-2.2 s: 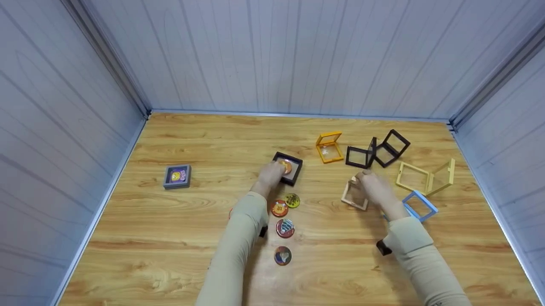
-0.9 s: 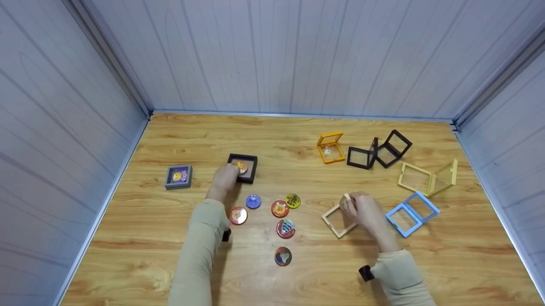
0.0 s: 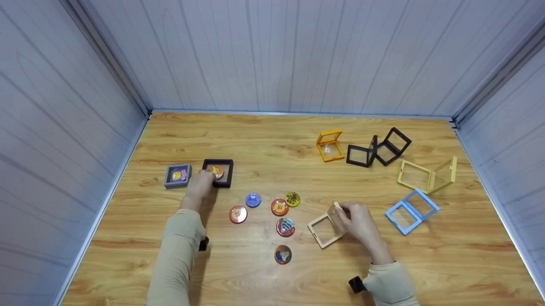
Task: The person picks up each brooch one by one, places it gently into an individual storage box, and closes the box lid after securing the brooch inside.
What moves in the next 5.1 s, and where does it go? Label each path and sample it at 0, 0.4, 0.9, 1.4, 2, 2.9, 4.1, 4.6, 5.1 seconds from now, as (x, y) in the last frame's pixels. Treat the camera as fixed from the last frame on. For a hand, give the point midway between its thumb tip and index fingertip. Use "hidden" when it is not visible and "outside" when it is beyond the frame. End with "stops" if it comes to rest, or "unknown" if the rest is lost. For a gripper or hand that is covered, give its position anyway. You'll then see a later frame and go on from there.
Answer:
red round brooch: (238, 214) (238, 214) (238, 214) (238, 214) (239, 214) (247, 216) (308, 228) (319, 230) (321, 231)
left hand: (207, 184) (203, 186) (200, 184) (225, 199) (238, 214) (247, 215) (307, 227) (317, 229) (319, 230)

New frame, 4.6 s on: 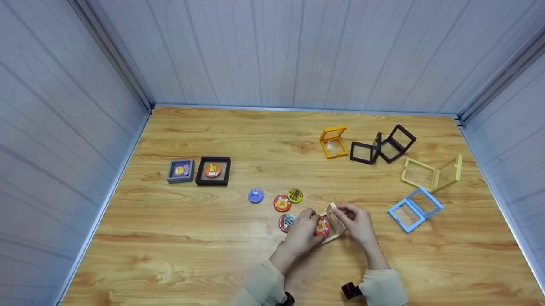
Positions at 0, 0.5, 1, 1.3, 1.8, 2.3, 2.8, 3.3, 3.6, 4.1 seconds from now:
red round brooch: (321, 227) (324, 227) (324, 228) (322, 227) (322, 227) (322, 227) (322, 227) (322, 226) (324, 225) (327, 218)
left hand: (320, 225) (321, 227) (321, 226) (311, 219) (302, 225) (304, 224) (305, 223) (310, 223) (311, 222) (313, 213)
right hand: (332, 209) (332, 209) (333, 208) (334, 209) (335, 218) (319, 233) (314, 237) (315, 237) (317, 236) (344, 222)

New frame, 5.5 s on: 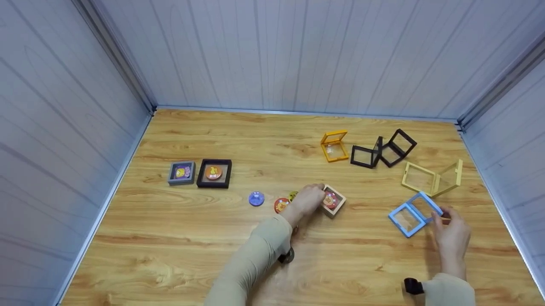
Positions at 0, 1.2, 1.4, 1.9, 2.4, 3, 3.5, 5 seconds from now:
beige display box: (331, 201) (303, 177) (298, 176) (285, 172) (273, 171) (259, 171) (252, 172) (248, 173)
red round brooch: (330, 200) (303, 177) (298, 175) (284, 171) (273, 170) (259, 170) (252, 172) (248, 173)
light blue display box: (416, 214) (403, 215) (400, 215) (387, 217) (373, 219) (361, 220) (350, 221) (330, 224)
left hand: (318, 196) (292, 176) (286, 176) (272, 171) (261, 171) (247, 170) (243, 172) (240, 176)
right hand: (435, 208) (424, 215) (420, 216) (406, 217) (392, 218) (379, 220) (367, 221) (346, 223)

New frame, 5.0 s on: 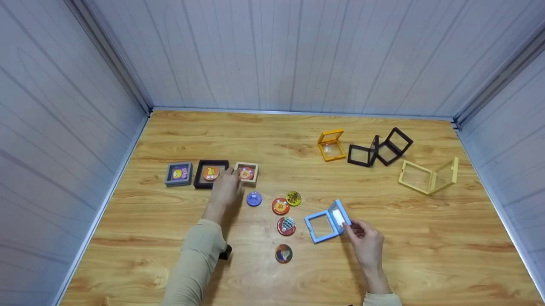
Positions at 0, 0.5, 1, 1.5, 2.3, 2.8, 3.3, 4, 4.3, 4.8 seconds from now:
blue-purple round brooch: (254, 199) (254, 199) (254, 198) (255, 198) (263, 199) (288, 210) (311, 220) (322, 226) stops
left hand: (237, 177) (250, 191) (253, 197) (253, 197) (262, 196) (288, 207) (310, 217) (320, 222) stops

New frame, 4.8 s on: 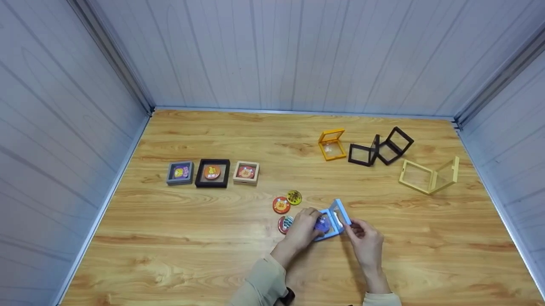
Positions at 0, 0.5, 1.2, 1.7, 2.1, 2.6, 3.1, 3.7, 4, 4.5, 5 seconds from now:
blue-purple round brooch: (322, 224) (321, 224) (321, 224) (321, 224) (321, 224) (321, 224) (321, 224) (323, 222) (324, 223) (326, 220) (329, 213)
left hand: (319, 221) (310, 218) (308, 220) (307, 219) (307, 219) (307, 219) (307, 215) (312, 222) (313, 226) (317, 225) (320, 217)
right hand: (344, 221) (345, 221) (344, 222) (335, 224) (323, 228) (316, 234) (316, 235) (328, 220) (339, 205) (365, 171) (376, 145)

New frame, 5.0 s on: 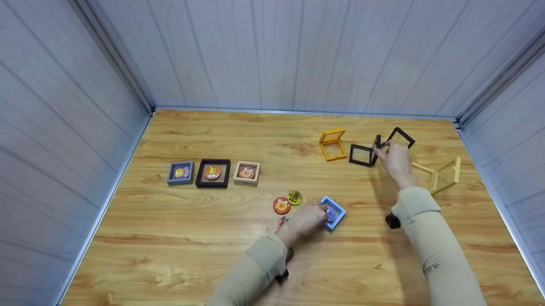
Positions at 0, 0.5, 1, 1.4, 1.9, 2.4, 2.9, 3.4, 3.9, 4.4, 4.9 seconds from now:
light blue display box: (330, 212) (332, 204) (324, 190) (312, 179) (300, 175) (286, 174) (281, 175) stops
blue-purple round brooch: (330, 213) (332, 204) (325, 190) (313, 179) (302, 175) (289, 173) (283, 174) (281, 176) stops
dark brown display box: (365, 152) (365, 152) (364, 155) (362, 161) (356, 172) (343, 188) (336, 199) (330, 207) (328, 212) stops
left hand: (321, 218) (322, 207) (317, 193) (306, 184) (295, 179) (281, 179) (276, 180) (274, 181) (275, 182) (286, 184) (295, 197)
right hand: (377, 145) (376, 147) (376, 150) (375, 155) (371, 166) (358, 180) (349, 191) (344, 198) (342, 205) stops

